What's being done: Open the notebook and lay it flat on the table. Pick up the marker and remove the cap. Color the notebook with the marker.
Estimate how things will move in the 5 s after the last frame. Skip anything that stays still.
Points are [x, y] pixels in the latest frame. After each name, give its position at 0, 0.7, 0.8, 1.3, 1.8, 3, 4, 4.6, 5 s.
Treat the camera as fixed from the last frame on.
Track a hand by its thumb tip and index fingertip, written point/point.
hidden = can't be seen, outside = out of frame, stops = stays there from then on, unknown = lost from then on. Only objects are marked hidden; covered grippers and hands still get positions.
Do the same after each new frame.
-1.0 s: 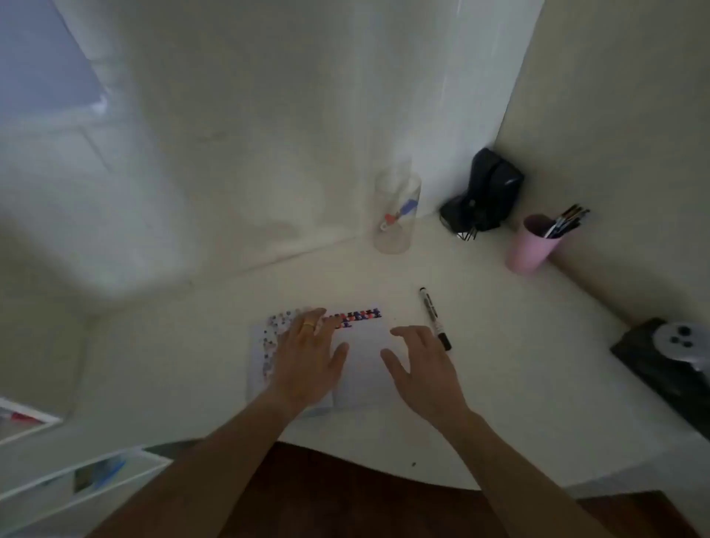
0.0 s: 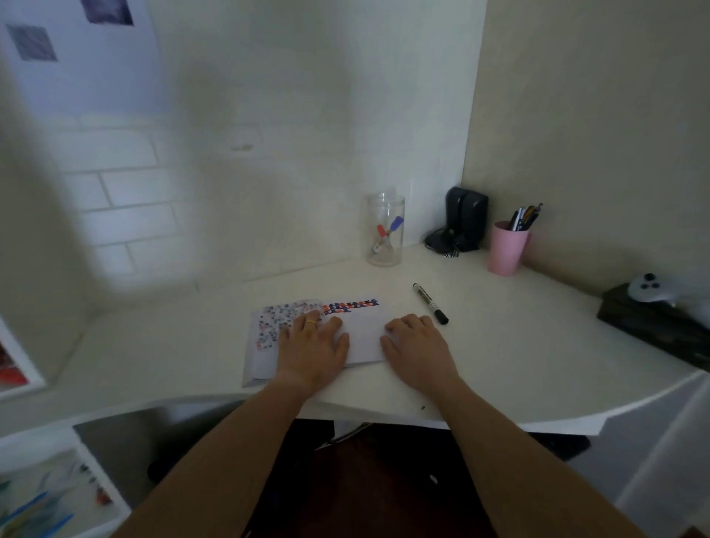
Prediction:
white marker with black end: [428, 301] [428, 301] [412, 288] [370, 271] [373, 279] [374, 272] [386, 286] stops
black marker cap: [442, 317] [390, 304] [382, 302] [345, 292] [337, 279] [343, 282] [336, 292] [333, 302] [333, 301]
left hand: [344, 337]/[337, 326] [338, 288]/[331, 290] [336, 279]/[330, 282] [332, 269]/[332, 270] [341, 285]/[339, 277] [339, 277]/[335, 293] [336, 287]/[341, 297] [337, 303]/[343, 299] [337, 302]/[344, 300]
right hand: [386, 336]/[392, 330] [417, 298]/[417, 280] [422, 304]/[414, 281] [355, 273]/[352, 276] [357, 282]/[356, 275] [352, 270]/[346, 281] [359, 295]/[359, 295] stops

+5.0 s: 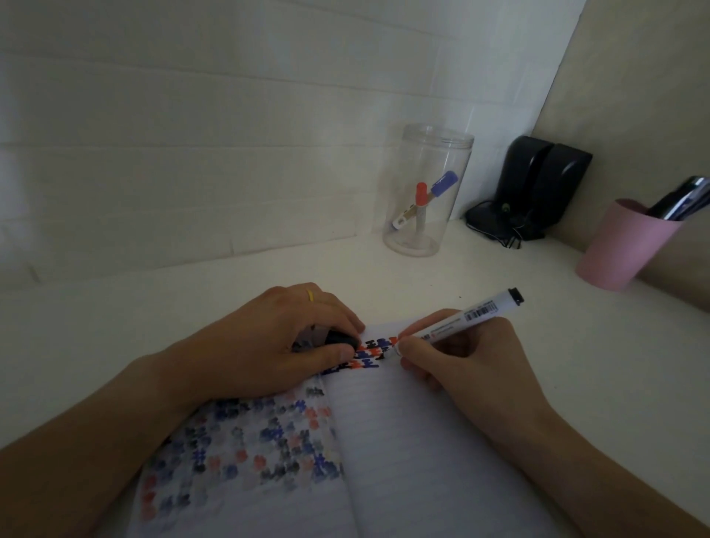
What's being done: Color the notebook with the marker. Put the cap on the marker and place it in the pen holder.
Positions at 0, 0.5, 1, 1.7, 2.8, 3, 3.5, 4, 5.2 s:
white marker with black end: [457, 322] [460, 321] [456, 325] [491, 310] [451, 306] [447, 310] [433, 318] [436, 325] [478, 91]
black marker cap: [343, 339] [343, 339] [343, 340] [343, 331] [347, 300] [353, 304] [348, 301] [353, 311] [506, 5]
left hand: [354, 347]/[367, 338] [354, 347]/[365, 337] [354, 347]/[365, 336] [356, 335]/[367, 327] [346, 303]/[357, 293] [349, 308]/[363, 296] [356, 302]/[366, 300] [365, 299]/[369, 318] [341, 283]/[346, 246]
right hand: [406, 342]/[402, 341] [411, 344]/[404, 342] [400, 345]/[399, 344] [424, 320]/[430, 314] [455, 305]/[427, 292] [447, 306]/[420, 293] [426, 320]/[417, 302] [430, 329]/[419, 311] [503, 61]/outside

